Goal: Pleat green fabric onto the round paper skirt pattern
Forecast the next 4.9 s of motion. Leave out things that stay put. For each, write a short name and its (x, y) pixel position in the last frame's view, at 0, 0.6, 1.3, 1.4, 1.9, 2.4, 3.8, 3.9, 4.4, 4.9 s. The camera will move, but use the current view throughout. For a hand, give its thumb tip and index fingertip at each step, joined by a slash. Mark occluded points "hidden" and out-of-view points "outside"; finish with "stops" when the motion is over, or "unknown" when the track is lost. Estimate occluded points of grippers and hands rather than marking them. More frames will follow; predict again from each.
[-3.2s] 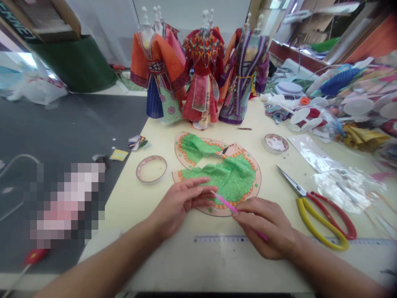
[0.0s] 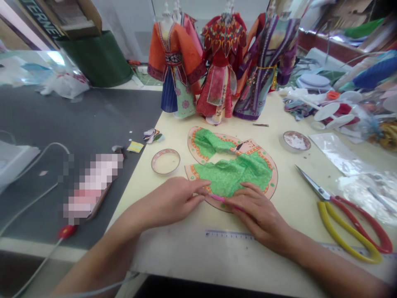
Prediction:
pink pen-shaped craft tool: (223, 199) (222, 199) (224, 199) (224, 199) (228, 199) (233, 198) (262, 180) (258, 184) (251, 191) (241, 201)
left hand: (202, 196)/(215, 187) (203, 201)/(214, 193) (204, 198)/(213, 197) (204, 198)/(214, 198) (204, 200)/(211, 199) (204, 196)/(212, 196) (241, 193)/(249, 184) (239, 193)/(248, 185) (238, 199)/(241, 209) (238, 194)/(239, 198)
right hand: (237, 210)/(223, 202) (237, 209)/(224, 201) (239, 209)/(225, 201) (238, 209)/(224, 201) (241, 207)/(228, 200) (242, 204)/(229, 198) (250, 184)/(245, 178) (249, 186)/(243, 180) (250, 191)/(242, 190) (245, 194)/(236, 194)

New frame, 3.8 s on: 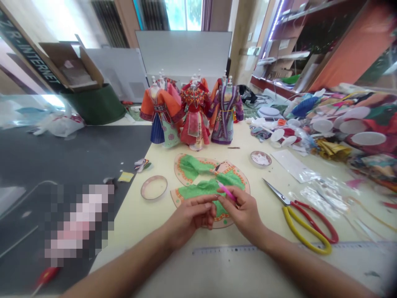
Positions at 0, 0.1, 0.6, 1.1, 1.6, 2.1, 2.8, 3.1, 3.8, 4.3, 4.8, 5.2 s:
pink pen-shaped craft tool: (229, 193) (227, 196) (223, 204) (216, 213) (213, 221) (211, 219) (210, 216) (217, 205) (222, 196) (212, 212) (218, 204) (221, 199)
left hand: (213, 206)/(221, 198) (212, 206)/(221, 198) (213, 211)/(215, 219) (213, 207)/(215, 211) (214, 209)/(211, 214) (214, 209)/(211, 214) (213, 213)/(209, 217) (210, 216)/(208, 219) (208, 204)/(210, 200) (207, 203)/(207, 194) stops
right hand: (220, 197)/(218, 193) (220, 199)/(216, 195) (223, 203)/(216, 203) (219, 207)/(212, 207) (218, 211)/(213, 211) (216, 211)/(213, 212) (216, 211)/(214, 214) (214, 214)/(219, 218) (217, 202)/(216, 205) (219, 205)/(212, 205) (220, 204)/(213, 201) (214, 203)/(218, 206)

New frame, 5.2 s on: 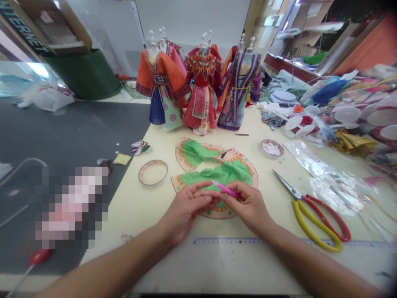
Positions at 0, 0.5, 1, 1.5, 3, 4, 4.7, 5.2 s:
pink pen-shaped craft tool: (228, 190) (223, 194) (222, 192) (231, 187) (230, 188) (216, 197) stops
left hand: (213, 197)/(210, 184) (216, 198)/(207, 181) (215, 196)/(205, 181) (203, 184)/(196, 173) (203, 185)/(197, 174) (189, 191)/(198, 174) stops
right hand: (221, 194)/(224, 197) (216, 199)/(221, 203) (219, 196)/(221, 199) (234, 189)/(231, 188) (234, 190)/(230, 188) (221, 197)/(218, 198) stops

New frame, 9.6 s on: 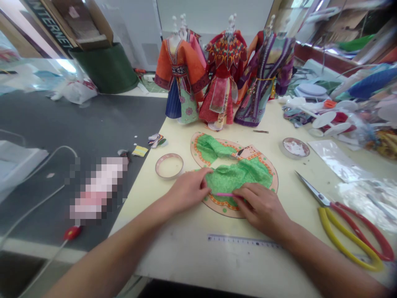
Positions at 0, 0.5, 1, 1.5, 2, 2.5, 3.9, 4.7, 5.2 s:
pink pen-shaped craft tool: (230, 195) (229, 195) (232, 195) (233, 194) (234, 194) (237, 192) (242, 186) stops
left hand: (208, 188)/(215, 172) (209, 190)/(215, 173) (207, 189)/(215, 173) (207, 190)/(215, 173) (207, 189)/(215, 173) (212, 182)/(214, 181) (216, 177)/(216, 178) (216, 181)/(217, 181) (216, 181)/(217, 181)
right hand: (238, 196)/(236, 198) (237, 196)/(235, 199) (241, 196)/(236, 198) (242, 195)/(238, 196) (241, 195)/(238, 195) (243, 194)/(240, 194) (246, 188)/(242, 188) stops

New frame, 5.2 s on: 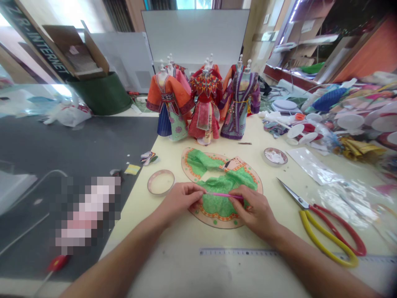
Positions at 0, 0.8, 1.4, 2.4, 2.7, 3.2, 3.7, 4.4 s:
pink pen-shaped craft tool: (230, 195) (231, 195) (241, 222) (236, 224) (235, 224) (235, 224) (235, 223) (247, 219)
left hand: (205, 194)/(206, 194) (203, 192)/(206, 193) (208, 215)/(207, 221) (217, 219)/(210, 219) (216, 217)/(211, 218) (216, 215)/(212, 218) (217, 218)/(212, 218) (215, 214)/(213, 218)
right hand: (233, 198)/(229, 198) (235, 197)/(232, 198) (248, 226)/(242, 222) (244, 226)/(237, 223) (244, 227)/(237, 223) (244, 227)/(236, 224) (245, 226)/(237, 225) (253, 223)/(247, 218)

